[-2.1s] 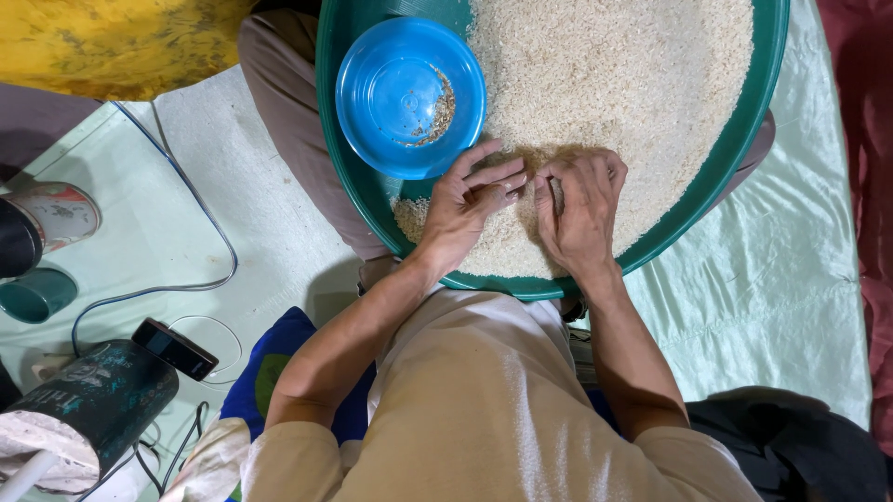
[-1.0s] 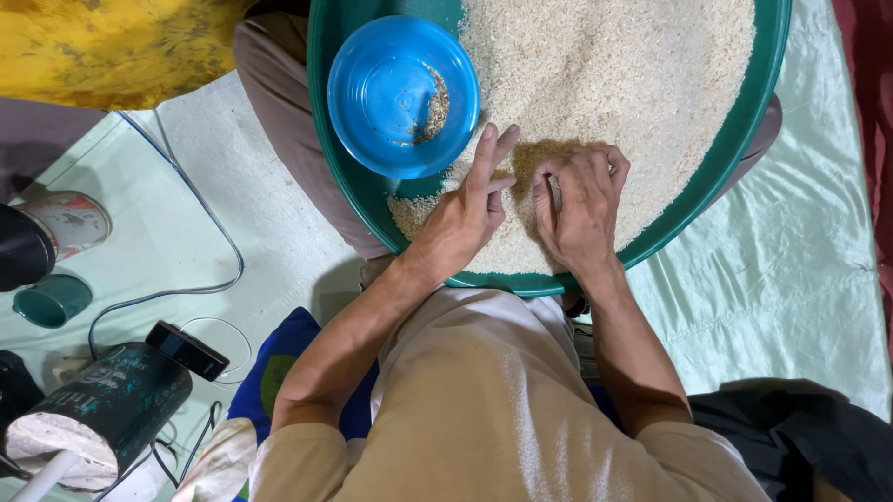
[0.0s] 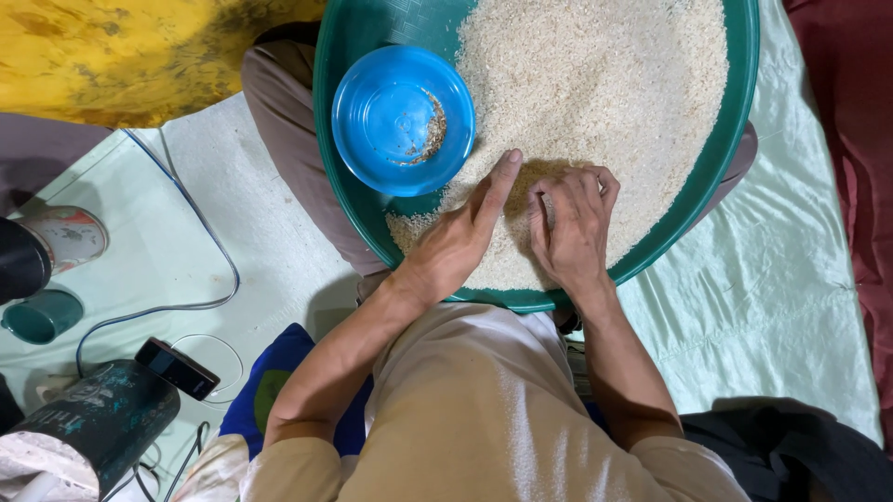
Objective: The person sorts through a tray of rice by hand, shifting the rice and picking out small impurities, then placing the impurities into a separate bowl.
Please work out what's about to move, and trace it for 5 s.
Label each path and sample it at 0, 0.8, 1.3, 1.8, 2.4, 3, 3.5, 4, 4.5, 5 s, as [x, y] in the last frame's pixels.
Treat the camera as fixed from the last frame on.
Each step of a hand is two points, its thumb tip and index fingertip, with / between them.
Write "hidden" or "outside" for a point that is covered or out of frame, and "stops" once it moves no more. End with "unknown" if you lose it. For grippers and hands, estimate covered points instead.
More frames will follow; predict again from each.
pile of white rice: [586, 125] [586, 125] [586, 125] [573, 118] stops
handful of white rice: hidden hidden hidden [473, 225] [485, 222] [484, 219] [483, 220] [475, 216] [457, 220] [448, 223]
left hand: [475, 218]/[526, 142] [398, 170]/[396, 146] [460, 216]/[471, 189] [455, 212]/[468, 185] [441, 194]/[485, 182] [450, 191]/[488, 181] [441, 186]/[487, 186] [446, 189]/[477, 180] [440, 194]/[461, 184] [433, 197]/[455, 189]
right hand: [531, 193]/[532, 189] [429, 169]/[426, 169] [505, 218]/[509, 209] [486, 234]/[490, 206] [494, 232]/[506, 205] [505, 231]/[512, 218] [497, 234]/[499, 229] [504, 225]/[505, 222] [501, 196]/[500, 194] [503, 181]/[497, 176]

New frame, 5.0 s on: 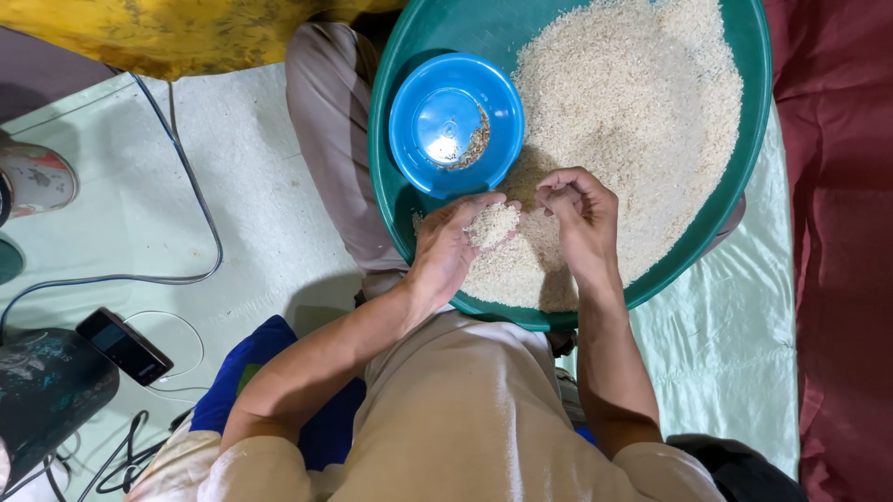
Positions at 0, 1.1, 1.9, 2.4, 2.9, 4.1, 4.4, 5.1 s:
left hand: [483, 198]/[504, 194] [494, 208]/[507, 199] [490, 207]/[507, 202] [495, 204]/[508, 195] [501, 203]/[516, 197] [506, 200]/[500, 194] [506, 206]/[504, 197] [508, 216]/[520, 207]
right hand: [546, 194]/[542, 189] [497, 235]/[497, 228] [504, 232]/[497, 232] [523, 230]/[516, 228] [532, 224]/[531, 225] [499, 177]/[499, 179] [518, 215]/[517, 214] [526, 235]/[531, 229]

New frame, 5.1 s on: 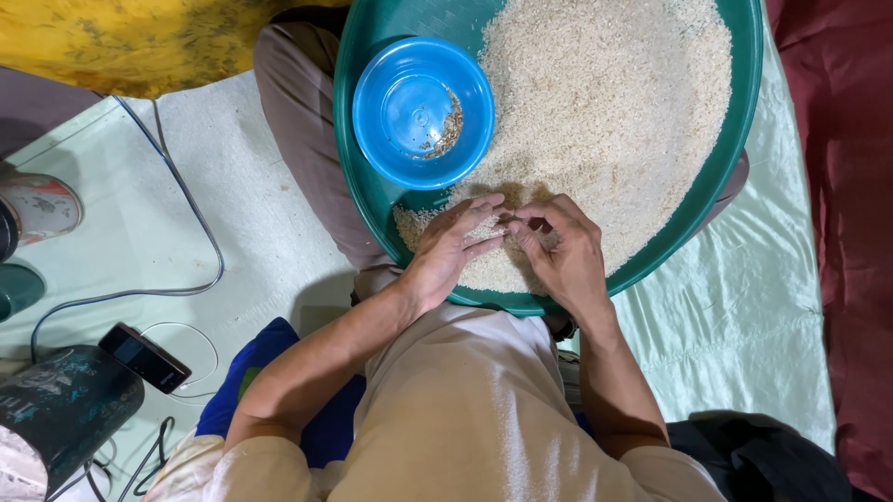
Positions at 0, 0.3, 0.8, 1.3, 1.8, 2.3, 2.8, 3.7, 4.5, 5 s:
left hand: [488, 205]/[504, 194] [489, 204]/[504, 195] [483, 232]/[509, 202] [507, 236]/[494, 184] [535, 247]/[509, 178] [554, 240]/[521, 167] [557, 252]/[521, 168] [552, 241]/[522, 166] [545, 233]/[524, 169] [544, 235]/[524, 170]
right hand: [510, 223]/[516, 216] [510, 225]/[515, 217] [529, 215]/[532, 211] [510, 214]/[514, 178] [513, 228]/[523, 197] [525, 223]/[551, 185] [528, 209]/[539, 194] [525, 199]/[532, 186] [522, 196]/[523, 187] [518, 199]/[522, 194]

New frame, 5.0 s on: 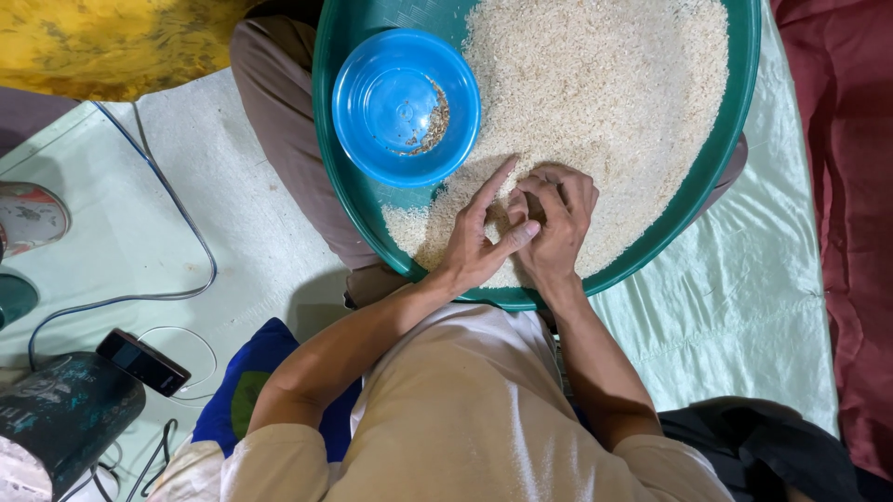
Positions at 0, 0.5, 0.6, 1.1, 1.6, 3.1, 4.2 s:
left hand: [537, 227]/[515, 160] [492, 200]/[499, 160] [488, 198]/[498, 163] [490, 191]/[506, 165] [477, 181]/[505, 168] [486, 200]/[500, 185] [477, 196]/[479, 175]
right hand: [509, 191]/[514, 185] [548, 200]/[543, 205] [550, 202]/[545, 209] [554, 196]/[546, 206] [544, 184]/[540, 186] [502, 189]/[499, 181] [515, 194]/[514, 184]

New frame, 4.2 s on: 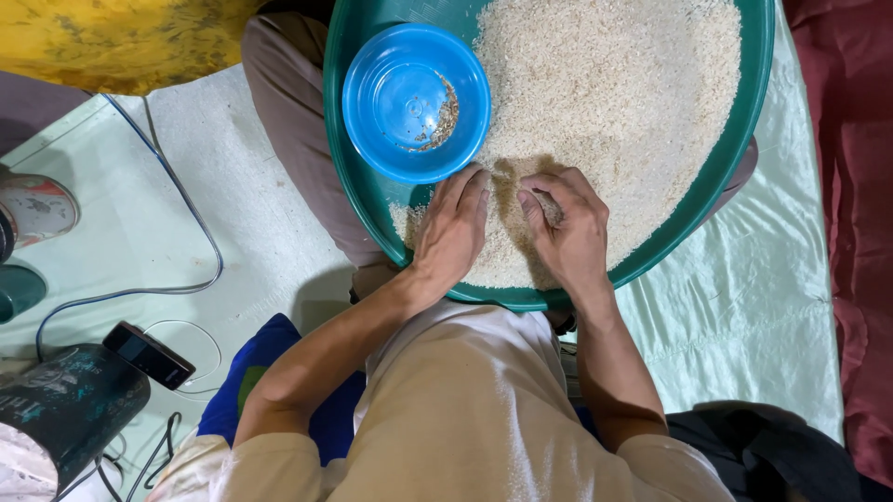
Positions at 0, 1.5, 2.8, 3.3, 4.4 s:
left hand: [485, 192]/[488, 170] [484, 187]/[492, 182] [497, 197]/[501, 190] [417, 156]/[421, 142] outside
right hand: [524, 190]/[523, 180] [522, 190]/[520, 185] [508, 192]/[498, 189] [428, 132]/[422, 128] [406, 189]/[409, 190]

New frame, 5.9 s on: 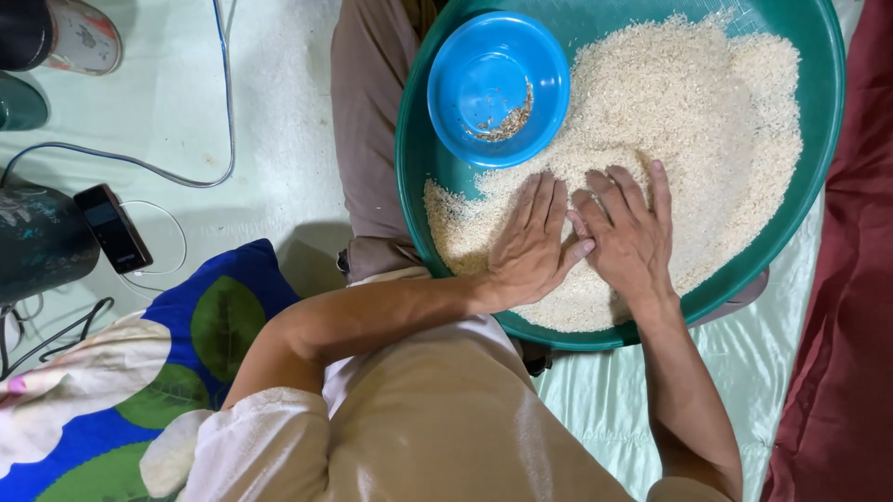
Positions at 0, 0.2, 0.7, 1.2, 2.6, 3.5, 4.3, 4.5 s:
pile of white rice: [656, 167] [661, 166] [656, 177] [658, 180] [650, 182] [664, 185] stops
left hand: [592, 239]/[562, 183] [616, 228]/[587, 168] [626, 226]/[610, 166] [537, 275]/[520, 206] [545, 244]/[541, 217] [510, 314]/[506, 267] [581, 305]/[571, 261] [560, 277]/[560, 253]
right hand: [565, 210]/[582, 197] [586, 191]/[605, 180] [612, 187]/[623, 175] [530, 265]/[542, 236] [559, 238]/[560, 235] [512, 260]/[513, 242] [589, 227]/[583, 201] [571, 238]/[572, 208]

